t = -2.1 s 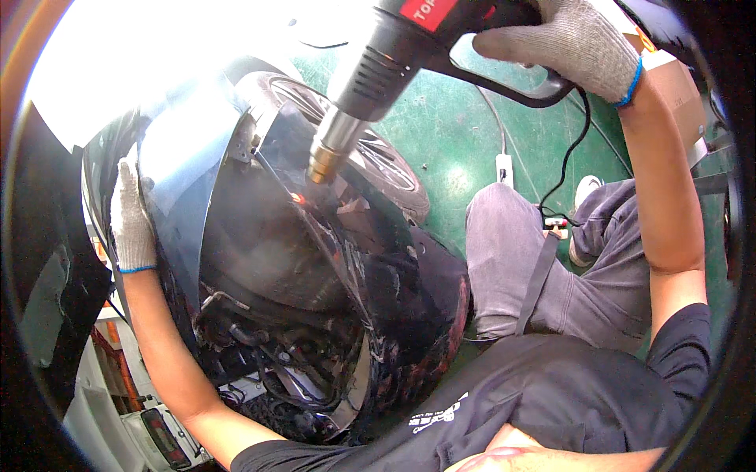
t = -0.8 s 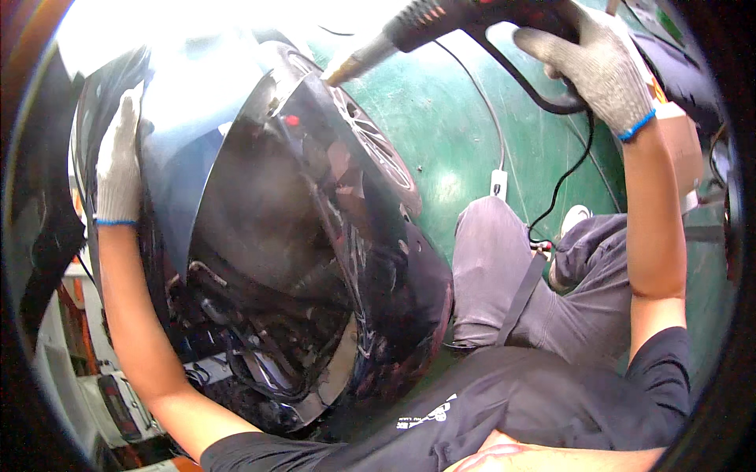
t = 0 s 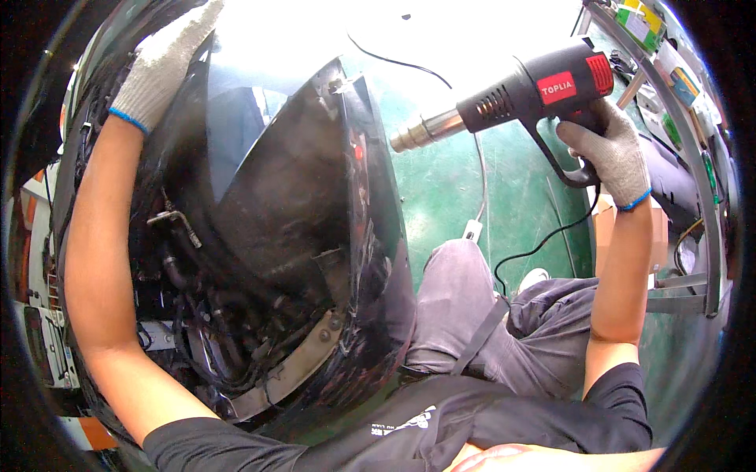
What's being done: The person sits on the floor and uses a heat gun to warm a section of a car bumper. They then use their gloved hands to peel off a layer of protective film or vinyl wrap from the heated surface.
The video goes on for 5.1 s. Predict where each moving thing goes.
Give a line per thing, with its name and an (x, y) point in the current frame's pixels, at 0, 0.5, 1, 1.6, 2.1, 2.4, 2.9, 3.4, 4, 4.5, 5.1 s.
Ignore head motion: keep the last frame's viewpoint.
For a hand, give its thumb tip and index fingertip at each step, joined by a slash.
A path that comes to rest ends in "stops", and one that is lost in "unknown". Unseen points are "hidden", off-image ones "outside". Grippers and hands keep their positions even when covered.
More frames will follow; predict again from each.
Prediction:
black and red heat gun: (532, 94) (543, 79) (543, 71) (532, 52) (533, 60) (540, 58) (517, 48) (514, 53) (522, 62) (531, 54) (517, 87)
left hand: (203, 19)/(207, 11) (213, 3)/(214, 26) (211, 12)/(220, 10) (194, 28)/(215, 3) (197, 35)/(211, 13) (197, 30)/(208, 17) (111, 54)/(150, 51) (272, 148)/(301, 147) (296, 142)/(321, 140) (288, 153)/(312, 157) (264, 164)/(279, 168)
right hand: (563, 119)/(565, 105) (563, 121)/(568, 109) (560, 106)/(564, 99) (556, 99)/(561, 94) (560, 105)/(568, 96) (570, 106)/(571, 88) (557, 92)/(550, 72) (553, 93)/(544, 72) (562, 96)/(553, 74) (564, 96)/(560, 77) (553, 110)/(548, 93)

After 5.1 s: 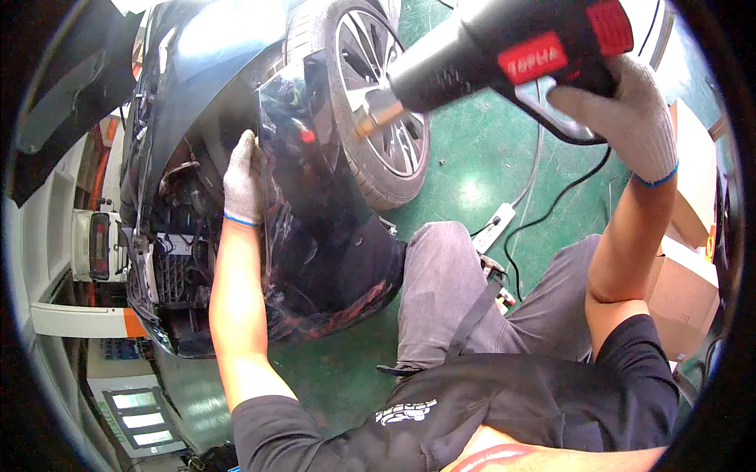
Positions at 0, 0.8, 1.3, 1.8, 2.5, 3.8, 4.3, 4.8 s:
black and red heat gun: (502, 50) (462, 25) (461, 45) (431, 35) (466, 5) (486, 1) (495, 0) (496, 29)
right hand: (558, 90)/(562, 63) (538, 59)/(554, 25) (551, 72)/(562, 44) (543, 62)/(559, 22) (525, 63)/(541, 38) (543, 58)/(552, 34) (553, 55)/(567, 37) (560, 73)/(568, 52)

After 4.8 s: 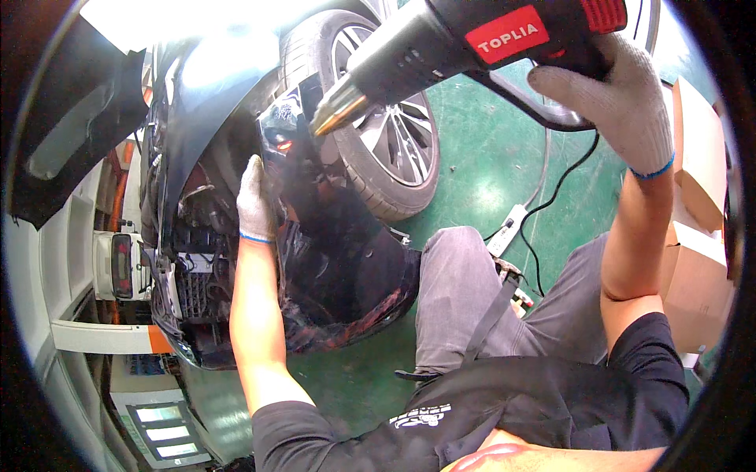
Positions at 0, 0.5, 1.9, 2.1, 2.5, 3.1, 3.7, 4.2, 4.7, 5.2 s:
black and red heat gun: (472, 35) (456, 21) (466, 70) (431, 44) (503, 9) (564, 71) (385, 14) (396, 51) (374, 29) outside
left hand: (247, 156)/(270, 156) (244, 162)/(264, 164) (242, 169)/(258, 151) (247, 158)/(266, 148) (280, 159)/(300, 144) (285, 182)/(326, 168) (281, 187)/(321, 161) (292, 184)/(320, 158) (296, 187)/(321, 164) (304, 187)/(327, 163)
right hand: (540, 71)/(549, 46) (530, 79)/(538, 44) (533, 90)/(547, 47) (530, 74)/(541, 39) (547, 60)/(556, 48) (596, 149)/(610, 124) (482, 67)/outside (517, 111)/(538, 34) (546, 87)/(566, 28) (522, 65)/(557, 7)

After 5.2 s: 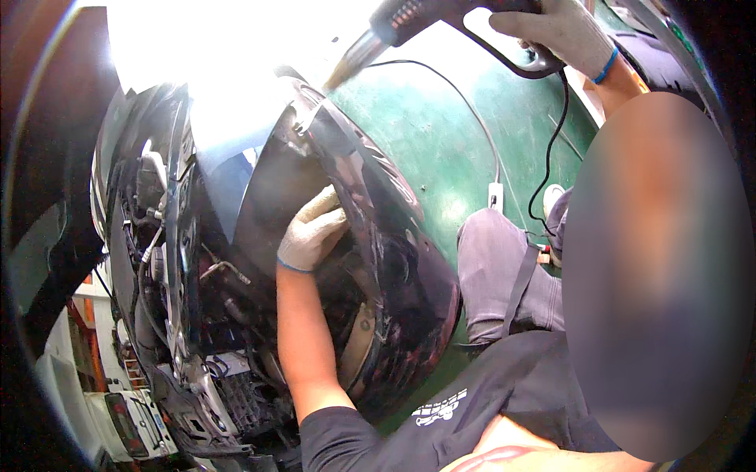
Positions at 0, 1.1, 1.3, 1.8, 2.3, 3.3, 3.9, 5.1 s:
black and red heat gun: (428, 12) outside outside outside outside outside outside (403, 33)
left hand: (342, 210)/(353, 184) (354, 215)/(363, 185) (359, 216)/(368, 179) (359, 217)/(373, 179) (357, 220)/(371, 181) (358, 220)/(368, 185) (351, 223)/(362, 189) (347, 224)/(358, 190)
right hand: (509, 22)/(502, 0) (496, 24)/(496, 12) (504, 16)/(505, 4) (496, 8)/outside (502, 10)/(510, 3) (501, 22)/(505, 8) (493, 29)/(498, 15) (494, 20)/(489, 4)

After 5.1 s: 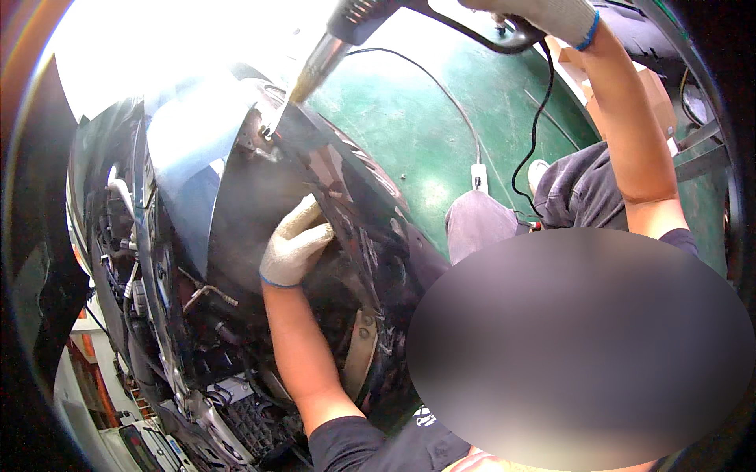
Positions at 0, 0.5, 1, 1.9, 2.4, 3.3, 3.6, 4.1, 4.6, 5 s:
black and red heat gun: (372, 12) outside outside outside outside outside outside outside outside outside
left hand: (329, 229)/(336, 189) (331, 227)/(338, 187) (332, 230)/(338, 189) (342, 230)/(352, 185) (341, 230)/(348, 187) (338, 227)/(346, 178) stops

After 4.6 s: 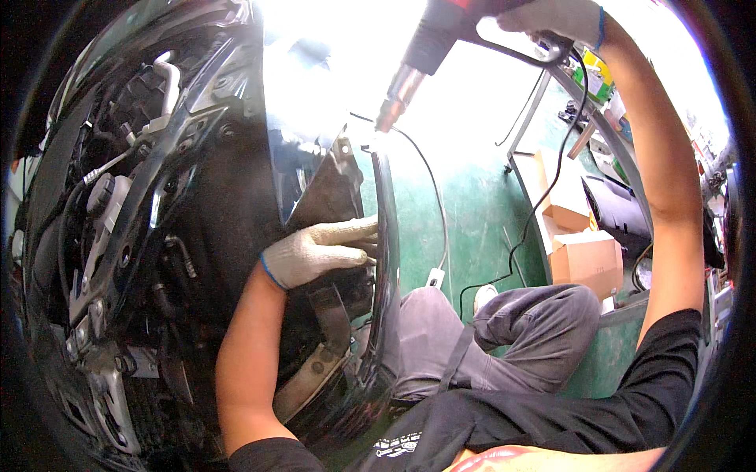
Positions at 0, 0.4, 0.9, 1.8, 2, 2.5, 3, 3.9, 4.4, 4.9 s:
black and red heat gun: (446, 21) (454, 23) (456, 29) (483, 23) (476, 11) (480, 21) (456, 35) (490, 90) (497, 128) (494, 248)
left hand: (361, 257)/(382, 224) (359, 259)/(378, 224) (353, 262)/(372, 228) (367, 257)/(393, 218) (363, 257)/(384, 218) (368, 255)/(391, 217) (354, 261)/(373, 228) (342, 258)/(359, 231) (315, 232)/(335, 221) (299, 178)/(330, 178)
right hand: (515, 24)/(500, 6) (518, 20)/(505, 3) (514, 29)/(504, 14) (521, 34)/(513, 14) (515, 28)/(513, 10) (521, 40)/(512, 18) (523, 37)/(517, 21) (532, 120)/(523, 107) (512, 160)/(513, 158) (484, 256)/(484, 259)

